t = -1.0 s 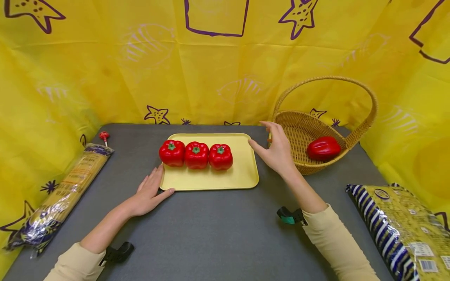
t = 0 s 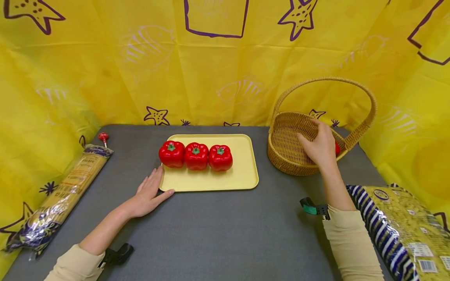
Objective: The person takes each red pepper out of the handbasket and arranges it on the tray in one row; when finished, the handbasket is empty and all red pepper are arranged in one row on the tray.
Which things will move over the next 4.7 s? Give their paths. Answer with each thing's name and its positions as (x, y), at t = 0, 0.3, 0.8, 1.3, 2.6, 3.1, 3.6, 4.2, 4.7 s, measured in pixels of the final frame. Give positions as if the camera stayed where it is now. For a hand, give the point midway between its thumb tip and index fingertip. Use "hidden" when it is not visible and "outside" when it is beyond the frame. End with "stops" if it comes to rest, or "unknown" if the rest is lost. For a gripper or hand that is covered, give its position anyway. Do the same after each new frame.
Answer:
red bell pepper: (326, 148) (321, 148) (321, 148) (312, 149) (301, 147) (300, 145) (296, 139) (290, 137) (278, 137)
right hand: (305, 126) (318, 130) (325, 141) (317, 134) (303, 140) (301, 138) (298, 133) (290, 130) (278, 133)

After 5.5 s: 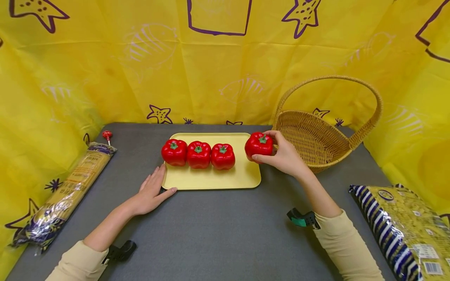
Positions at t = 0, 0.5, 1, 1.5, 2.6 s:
red bell pepper: (259, 146) (253, 151) (249, 154) stops
right hand: (258, 145) (251, 150) (247, 152) stops

